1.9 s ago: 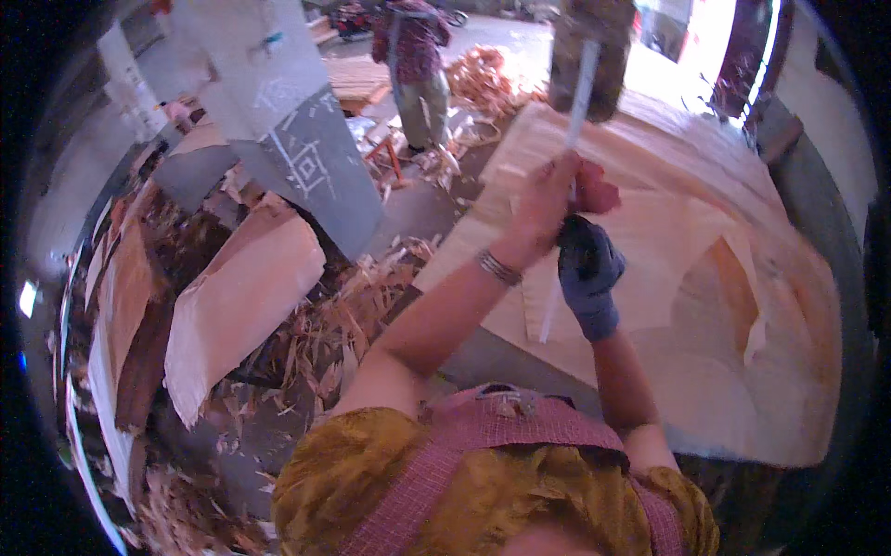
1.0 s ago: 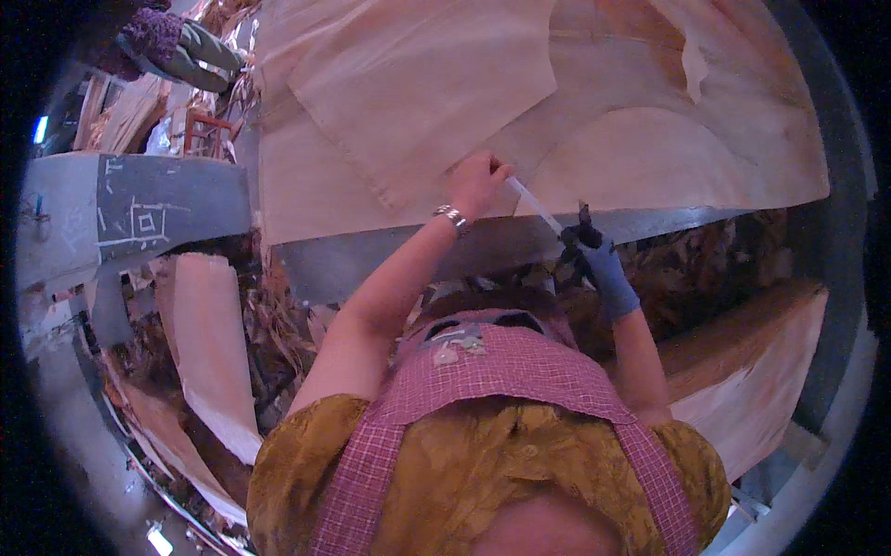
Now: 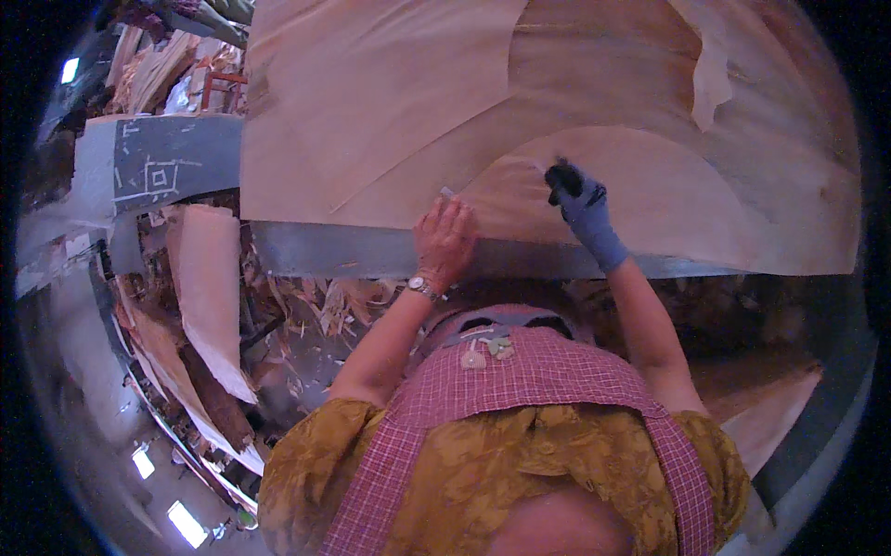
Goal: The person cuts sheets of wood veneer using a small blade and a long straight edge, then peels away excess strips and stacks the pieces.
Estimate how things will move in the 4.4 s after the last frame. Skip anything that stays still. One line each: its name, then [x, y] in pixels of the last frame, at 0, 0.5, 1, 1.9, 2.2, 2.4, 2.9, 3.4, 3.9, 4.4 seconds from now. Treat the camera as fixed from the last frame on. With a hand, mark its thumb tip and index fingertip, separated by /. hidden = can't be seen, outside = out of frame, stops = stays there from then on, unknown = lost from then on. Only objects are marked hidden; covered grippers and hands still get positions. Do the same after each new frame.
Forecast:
small dark knife: [562, 165] [573, 159] [692, 135] [733, 178] [742, 186] [754, 204] [750, 235] [784, 200] [780, 190] [732, 100]
large veneer sheet: [578, 97] [578, 97] [578, 97] [578, 97] [578, 97] [578, 97] [578, 97] [656, 125] [682, 128] [681, 27]
veneer offcut with curved cutout: [390, 83] [390, 83] [390, 83] [390, 83] [390, 83] [390, 83] [390, 83] [390, 83] [486, 17] [444, 7]
white tape strip: [540, 170] [557, 145] [662, 143] [702, 183] [713, 195] [720, 210] [719, 235] [726, 239] [729, 261] [735, 260]
left hand: [473, 232]/[466, 206] [554, 174]/[562, 146] [670, 174]/[679, 143] [721, 218]/[734, 197] [728, 224]/[738, 201] [728, 222]/[736, 199] [728, 249]/[741, 230] [626, 129]/[614, 95] [602, 133]/[580, 98] [554, 107]/[524, 80]
right hand: [554, 180]/[553, 177] [580, 173]/[585, 173] [682, 143]/[690, 133] [730, 191]/[736, 187] [733, 206]/[733, 204] [746, 221]/[745, 222] [741, 244]/[749, 233] [787, 205]/[796, 194] [779, 187]/[784, 175] [743, 100]/[741, 88]

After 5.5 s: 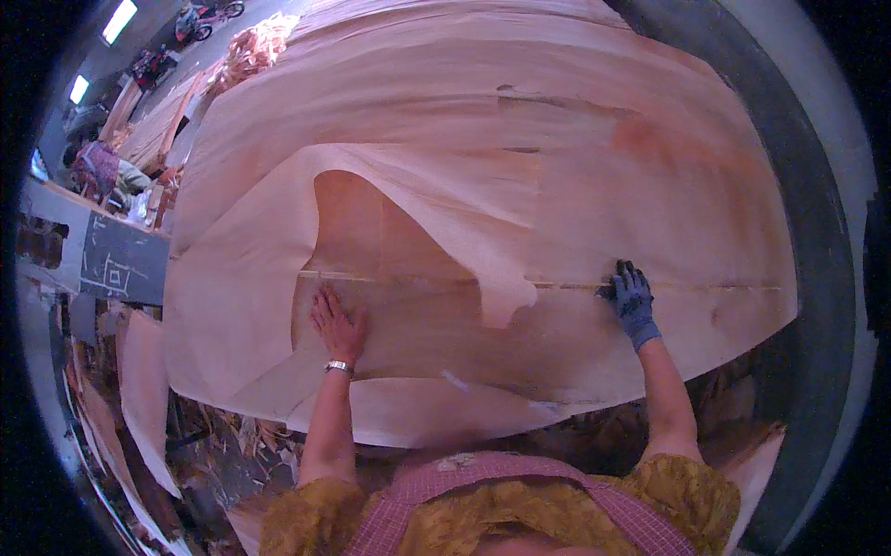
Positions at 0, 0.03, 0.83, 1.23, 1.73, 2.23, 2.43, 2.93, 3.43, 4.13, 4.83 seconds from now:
small dark knife: [606, 292] [604, 293] [626, 322] [631, 344] [634, 357] [636, 331] [641, 318] [716, 243] [775, 242] [729, 137] [758, 230]
large veneer sheet: [487, 139] [489, 141] [487, 197] [483, 223] [493, 246] [429, 319] stops
veneer offcut with curved cutout: [285, 215] [288, 216] [382, 258] [385, 301] [395, 328] [319, 339] [295, 321] [364, 217] [601, 206] [632, 249] [629, 264]
long thin veneer strip: [571, 286] [572, 288] [599, 319] [606, 344] [608, 355] [625, 313] [640, 292] [708, 230] [747, 208] [732, 160] [732, 160]
left hand: [360, 314]/[326, 294] [361, 311]/[327, 292] [369, 349]/[341, 332] [371, 371]/[337, 353] [378, 381]/[342, 363] [312, 380]/[337, 361] [283, 330]/[296, 319] [401, 176]/[421, 176] [655, 170]/[664, 174] [602, 327]/[609, 320] [527, 385]/[531, 396]
right hand: [607, 292]/[613, 278] [607, 293]/[614, 279] [633, 322]/[637, 308] [639, 340]/[642, 322] [640, 352]/[643, 340] [633, 327]/[642, 314] [644, 307]/[650, 298] [720, 244]/[721, 239] [784, 246]/[783, 233] [739, 134]/[736, 115] [767, 230]/[763, 214]

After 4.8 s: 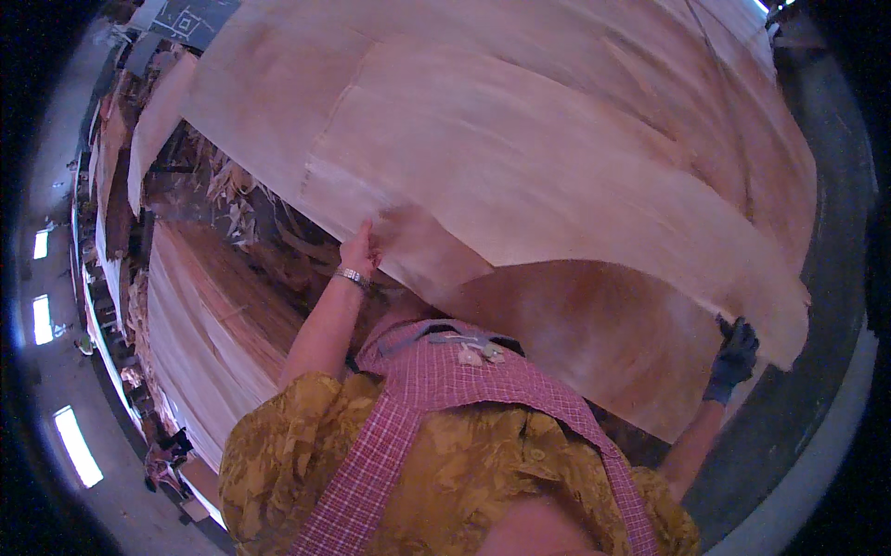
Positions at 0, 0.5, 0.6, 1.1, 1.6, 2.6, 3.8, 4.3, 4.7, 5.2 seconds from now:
small dark knife: [724, 325] [694, 358] [693, 361] [650, 273] [403, 114] [399, 154] [394, 208] [554, 81] [538, 94] [563, 93]
veneer offcut with curved cutout: [529, 188] [525, 201] [520, 200] [494, 183] [494, 183] [494, 183] [463, 183] [520, 122] [501, 117] [513, 101]
small veneer scrap: [509, 150] [509, 150] [509, 150] [509, 150] [509, 150] [509, 150] [509, 150] [509, 150] [445, 138] [434, 136]
left hand: [369, 217]/[372, 235] [414, 186]/[387, 160] [413, 186]/[385, 159] [407, 122]/[390, 88] [380, 120]/[375, 91] [383, 134]/[392, 114] [307, 168]/[302, 161] [401, 179]/[385, 143] [409, 170]/[404, 143] [443, 137]/[446, 126]
right hand: [732, 337]/[743, 317] [702, 368]/[711, 352] [699, 366]/[711, 350] [635, 288]/[652, 267] [401, 131]/[413, 126] [392, 182]/[400, 163] [384, 219]/[395, 208] [514, 117]/[526, 113] [492, 122]/[505, 120] [514, 122]/[525, 117]

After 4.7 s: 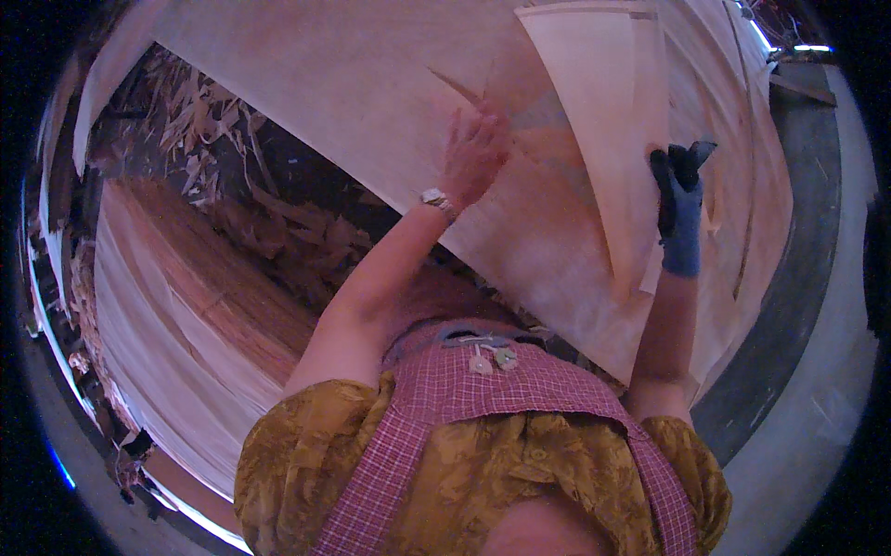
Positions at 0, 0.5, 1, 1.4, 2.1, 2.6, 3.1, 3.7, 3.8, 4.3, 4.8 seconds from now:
small dark knife: [700, 153] [717, 162] [720, 173] [740, 177] [560, 164] [522, 167] [479, 123] [475, 171] [483, 191] [550, 249] [614, 262]
veneer offcut with curved cutout: [620, 132] [636, 125] [641, 128] [666, 123] [579, 152] [542, 195] stops
small veneer scrap: [515, 118] [494, 109] [500, 115] [524, 170] [203, 273] hidden hidden hidden hidden hidden hidden
left hand: [503, 152]/[506, 122] [545, 127]/[551, 116] [552, 122]/[561, 118] [593, 173]/[605, 156] [240, 276]/[222, 275] [450, 133]/[449, 108] [466, 112]/[471, 93] [454, 123]/[466, 97] [455, 125]/[468, 96] [490, 166]/[489, 123] [547, 214]/[558, 164]
right hand: [654, 154]/[655, 153] [669, 161]/[671, 157] [672, 175]/[679, 167] [688, 171]/[697, 168] [527, 171]/[538, 156] [519, 185]/[526, 177] [476, 143]/[486, 135] [478, 200]/[489, 180] [485, 217]/[495, 197] [569, 267]/[560, 249] [629, 271]/[622, 265]

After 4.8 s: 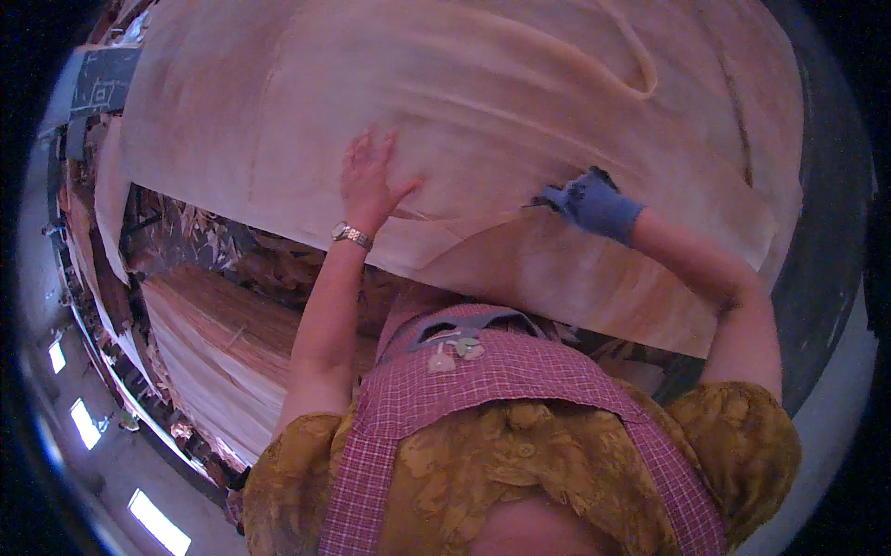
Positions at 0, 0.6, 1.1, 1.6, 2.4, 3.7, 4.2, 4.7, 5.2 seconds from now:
small dark knife: [537, 202] [624, 156] [303, 81] [406, 32] [614, 207] [513, 356] [394, 300] [330, 245] [274, 191]
veneer offcut with curved cutout: [480, 139] [480, 139] [480, 139] [480, 139] [480, 139] [476, 150] [356, 217] [416, 230] hidden
left hand: [418, 183]/[396, 130] [426, 186]/[396, 137] [335, 103]/[303, 79] [338, 94]/[322, 54] [442, 85]/[443, 34] [249, 37]/[242, 17] [241, 291]/[239, 284] [256, 256]/[259, 240] unknown
right hand: [563, 207]/[552, 202] [631, 160]/[622, 152] [312, 73]/[313, 69] [420, 33]/[425, 28] [621, 227]/[626, 211] [509, 359]/[518, 349] [410, 318]/[409, 306] [454, 283]/[456, 267] [268, 187]/[273, 182]

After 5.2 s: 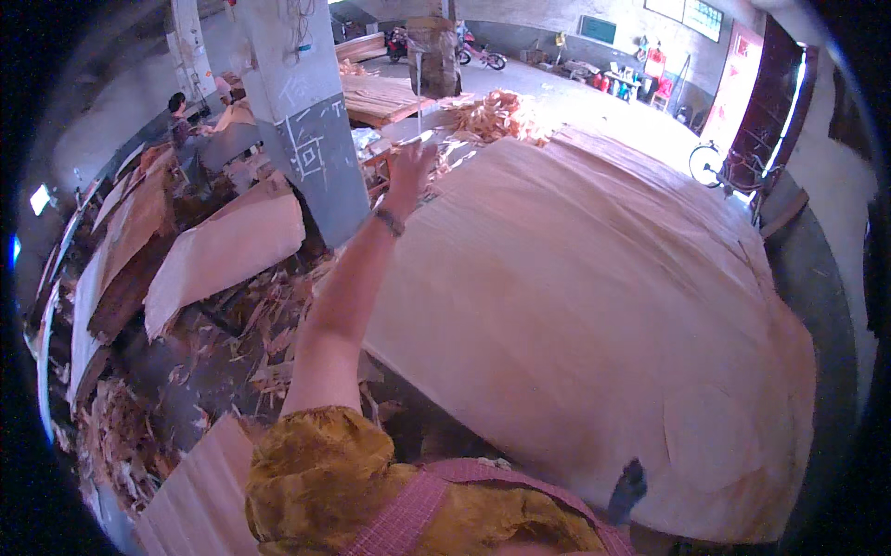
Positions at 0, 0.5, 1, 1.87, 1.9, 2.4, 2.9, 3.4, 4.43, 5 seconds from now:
small dark knife: [633, 468] [466, 234] [416, 84] [447, 166] [445, 166] [441, 179] [567, 352] [637, 483] [678, 508] [698, 512]
large veneer sheet: [571, 334] [571, 334] [571, 334] [562, 306] [561, 305] [601, 340] stops
oval veneer patch: [710, 438] [710, 438] [710, 438] [684, 428] [683, 427] [702, 430] [716, 432] stops
white tape strip: [419, 90] [391, 98] [398, 150] [433, 150] [431, 150] [397, 264] [465, 360] [635, 448] [674, 489] [700, 496]
left hand: [422, 145]/[417, 149] [392, 110]/[399, 117] [399, 189]/[403, 196] [411, 154]/[397, 149] [410, 152]/[400, 147] [421, 132]/[449, 149] [546, 325]/[535, 330] [650, 407]/[643, 402] [646, 423]/[660, 412] [650, 504]/[664, 491]
right hand: [629, 465]/[629, 462] [469, 230]/[474, 238] [407, 96]/[416, 95] [426, 177]/[425, 176] [425, 177]/[424, 177] [431, 187]/[432, 181] [526, 336]/[558, 329] [625, 479]/[620, 476] [667, 508]/[662, 508] [696, 516]/[697, 513]

